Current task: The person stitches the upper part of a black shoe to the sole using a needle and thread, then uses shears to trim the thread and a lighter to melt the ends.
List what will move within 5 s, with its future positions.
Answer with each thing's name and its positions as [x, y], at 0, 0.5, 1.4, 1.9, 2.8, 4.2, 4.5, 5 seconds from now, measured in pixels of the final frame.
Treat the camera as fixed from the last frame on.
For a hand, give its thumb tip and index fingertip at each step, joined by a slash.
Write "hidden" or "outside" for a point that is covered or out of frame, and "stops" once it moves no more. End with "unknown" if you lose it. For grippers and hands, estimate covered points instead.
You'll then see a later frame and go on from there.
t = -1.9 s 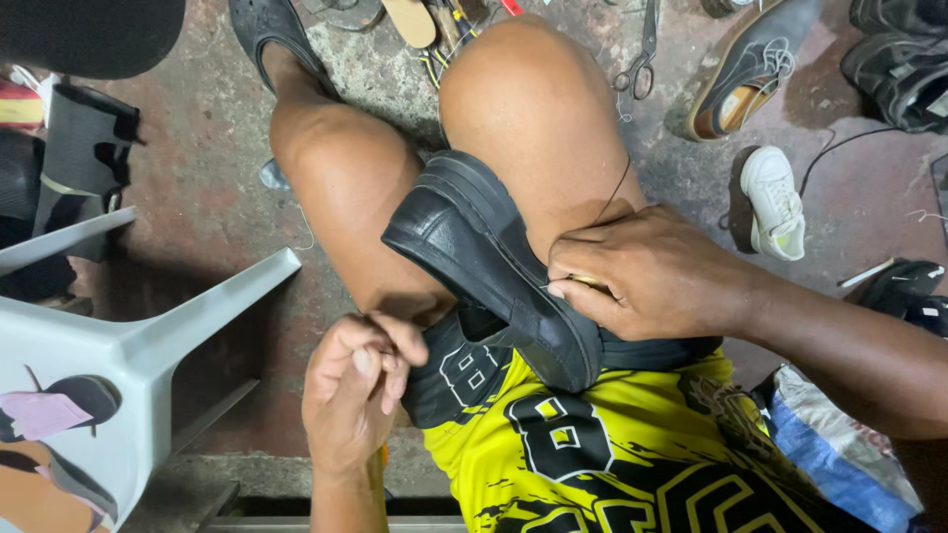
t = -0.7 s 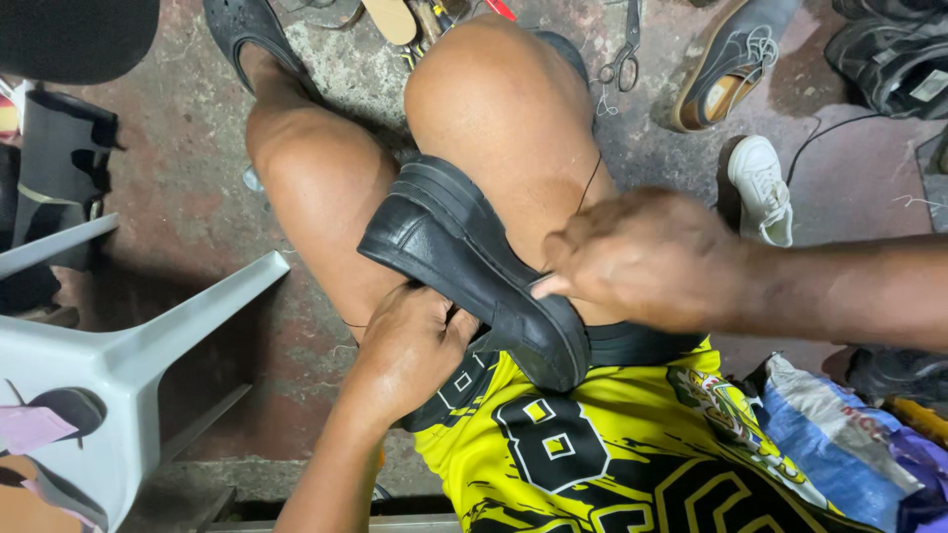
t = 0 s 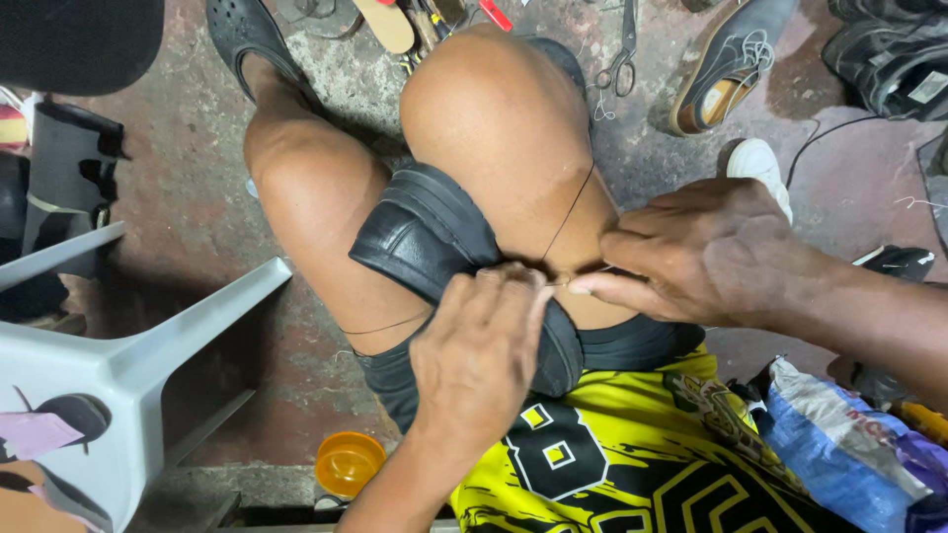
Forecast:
stitching awl: [595, 271] [613, 306] [603, 301] [597, 298] [587, 302] [503, 278] [555, 259] [543, 293]
black thread: [566, 219] [585, 232] [562, 223] [571, 216] [577, 218] [578, 220] [590, 184] [578, 228]
left hand: [544, 290]/[530, 271] [488, 337]/[507, 263] [559, 338]/[480, 210] [422, 331]/[397, 307] [462, 308]/[453, 296] [468, 324]/[455, 321] [486, 300]/[456, 294] [476, 296]/[468, 308]
right hand: [586, 294]/[635, 262] [584, 336]/[581, 321] [663, 222]/[634, 182] [566, 344]/[546, 266] [596, 353]/[545, 265] [478, 283]/[502, 293] [556, 259]/[531, 261] [568, 306]/[535, 285]

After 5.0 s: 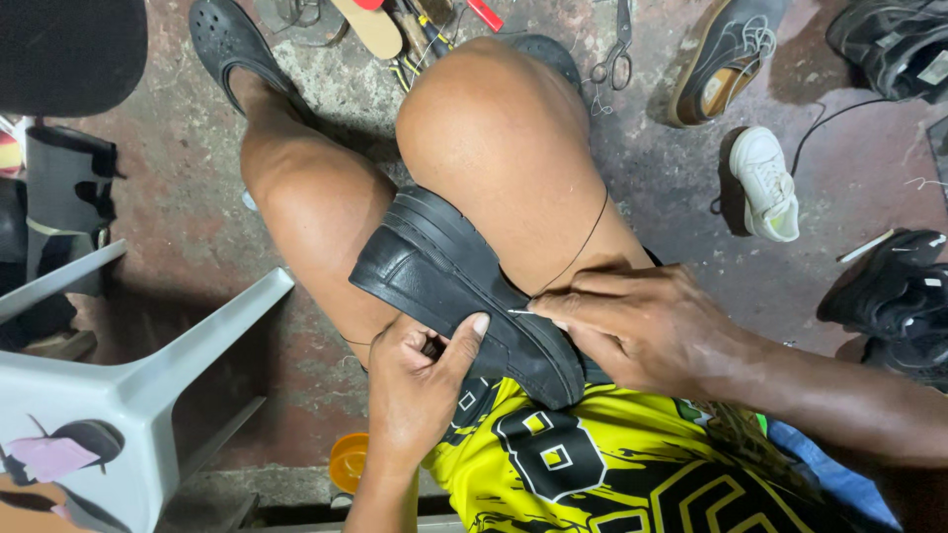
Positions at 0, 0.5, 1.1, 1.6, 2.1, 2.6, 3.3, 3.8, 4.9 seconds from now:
stitching awl: [548, 315] [545, 311] [528, 307] [502, 308] [535, 309] [528, 306] [521, 294] [583, 262] [533, 339]
black thread: [584, 244] [584, 244] [584, 244] [584, 244] [601, 215] [597, 210] [597, 222] [557, 269] [603, 217]
left hand: [480, 318]/[472, 329] [486, 317]/[475, 344] [485, 322]/[480, 343] [474, 332]/[472, 349] [385, 361]/[386, 338] [364, 340]/[387, 346] [468, 330]/[455, 338] [462, 321]/[461, 309] [495, 321]/[490, 306]
right hand: [574, 328]/[540, 307] [584, 351]/[539, 301] [571, 326]/[530, 306] [530, 329]/[518, 306] [534, 318]/[536, 298] [534, 314]/[533, 297] [559, 330]/[535, 303] [562, 291]/[623, 240] [555, 343]/[559, 296]

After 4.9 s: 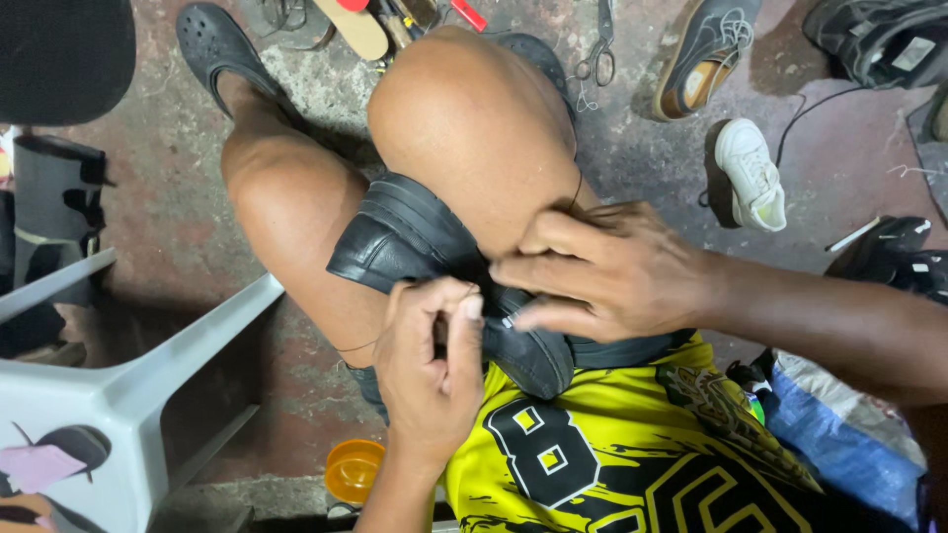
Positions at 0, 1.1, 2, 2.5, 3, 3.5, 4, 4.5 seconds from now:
stitching awl: [511, 320] [610, 260] [525, 292] [571, 291] [536, 294] [538, 284] [593, 261] [521, 297]
black thread: [575, 195] [538, 214] [555, 201] [550, 211] [569, 202] [560, 195] [574, 181] [545, 203]
left hand: [472, 302]/[466, 286] [548, 330]/[445, 215] [287, 327]/[273, 380] [458, 315]/[427, 324] [228, 334]/[242, 394] [454, 318]/[434, 313] [420, 310]/[408, 327] [456, 321]/[444, 322]
right hand: [533, 322]/[535, 276] [622, 263]/[592, 230] [489, 346]/[486, 259] [572, 330]/[541, 241] [535, 328]/[535, 282] [543, 310]/[540, 280] [555, 281]/[566, 281] [490, 316]/[509, 315]

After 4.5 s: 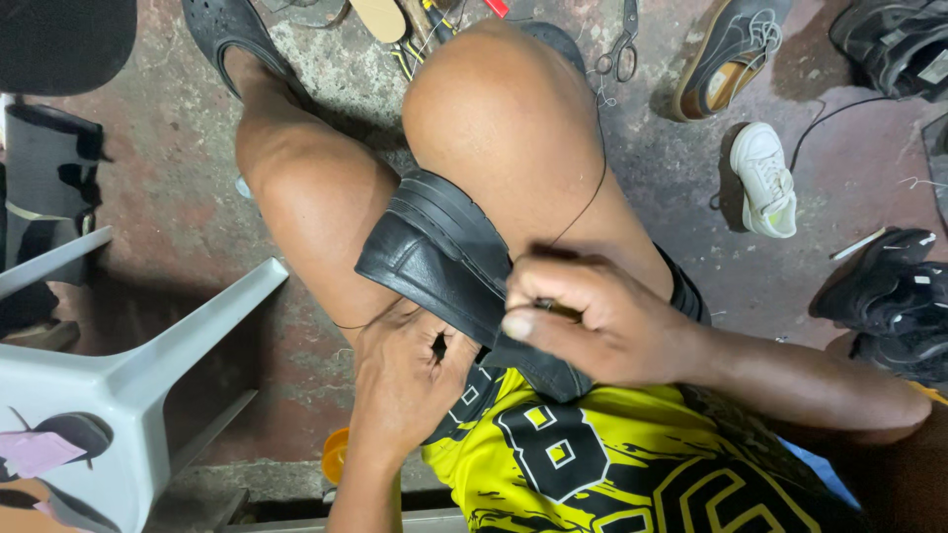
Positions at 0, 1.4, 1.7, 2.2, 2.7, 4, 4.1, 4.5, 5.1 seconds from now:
stitching awl: [548, 305] [537, 303] [528, 313] [529, 303] [515, 289] [522, 286] [523, 288] [524, 286] [502, 275]
black thread: [582, 212] [599, 211] [599, 211] [599, 211] [599, 211] [599, 195] [598, 193] [594, 191] [580, 190]
left hand: [476, 324]/[462, 326] [457, 323]/[442, 342] [464, 326]/[448, 344] [473, 319]/[461, 329] [480, 309]/[455, 335] [363, 339]/[381, 352] [379, 319]/[397, 332] [458, 302]/[456, 301] [461, 315]/[447, 324]
right hand: [515, 323]/[533, 323] [574, 311]/[539, 292] [558, 326]/[522, 302] [562, 322]/[523, 292] [564, 319]/[526, 287] [535, 300]/[540, 279] [535, 304]/[538, 281] [538, 302]/[534, 281] [534, 305]/[528, 279]

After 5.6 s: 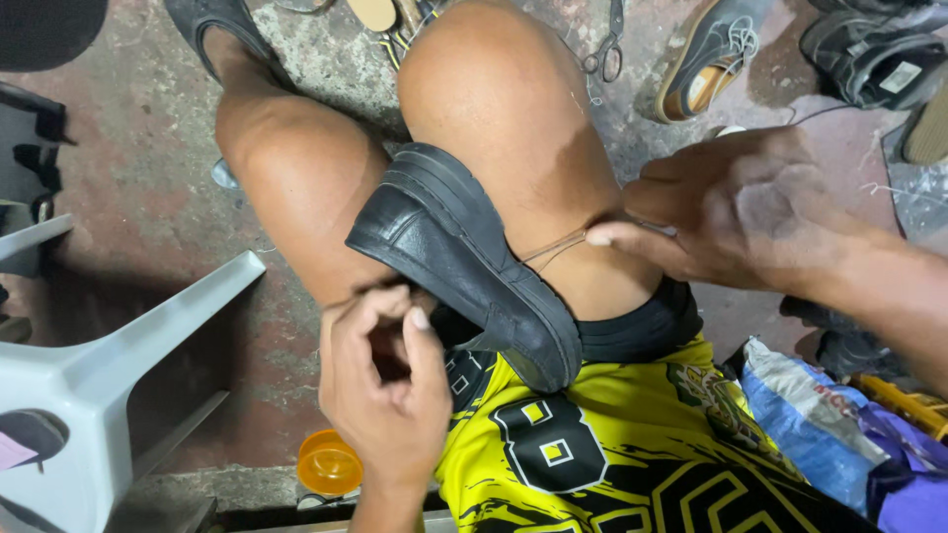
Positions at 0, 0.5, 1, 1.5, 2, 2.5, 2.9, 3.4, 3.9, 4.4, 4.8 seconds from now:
stitching awl: [595, 234] [607, 261] [619, 292] [600, 302] [522, 256] [636, 220] [607, 273] [542, 297] [572, 285] [606, 272] [520, 282]
black thread: [551, 249] [611, 170] [586, 207] [598, 208] [589, 163] [565, 208] [577, 207] [581, 206] [578, 203] [612, 176] [569, 187]
left hand: [436, 302]/[420, 284] [507, 291]/[502, 271] [514, 299]/[516, 219] [513, 310]/[509, 222] [563, 345]/[491, 213] [559, 337]/[474, 208] [415, 311]/[410, 288] [320, 328]/[303, 381] [467, 311]/[445, 306] [446, 307]/[434, 312] [473, 306]/[465, 297]
right hand: [602, 249]/[638, 218] [562, 323]/[558, 272] [595, 316]/[592, 306] [597, 323]/[603, 309] [541, 255]/[545, 244] [683, 228]/[664, 182] [597, 286]/[562, 236] [498, 350]/[500, 261] [583, 335]/[551, 235] [569, 288]/[582, 280] [487, 291]/[508, 293]

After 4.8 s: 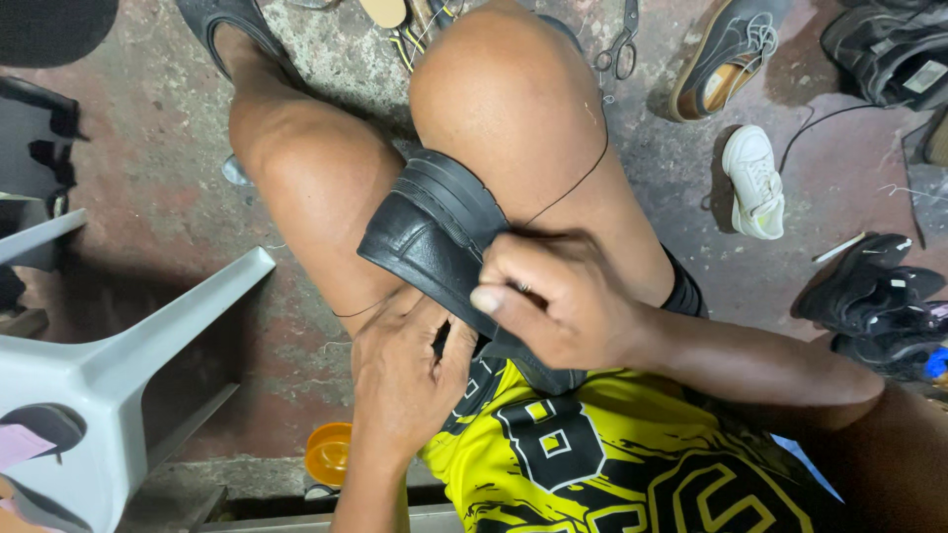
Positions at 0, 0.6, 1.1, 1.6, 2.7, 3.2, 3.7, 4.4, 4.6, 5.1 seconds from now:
stitching awl: [518, 290] [575, 254] [599, 259] [545, 292] [531, 274] [540, 285] stops
black thread: [569, 192] [585, 150] [564, 204] [564, 204] [568, 193] [578, 185] stops
left hand: [470, 314]/[462, 304] [502, 317]/[470, 295] [489, 305]/[468, 317] [490, 304]/[463, 329] [353, 322]/[364, 329] [455, 314]/[445, 308] [426, 310]/[414, 292] [411, 313]/[383, 288] [432, 312]/[397, 284] [344, 313]/[318, 317]
right hand: [485, 299]/[506, 300] [556, 254]/[549, 259] [616, 276]/[599, 246] [580, 315]/[550, 283] [561, 308]/[542, 288] [558, 301]/[554, 284] [544, 294]/[552, 279] stops

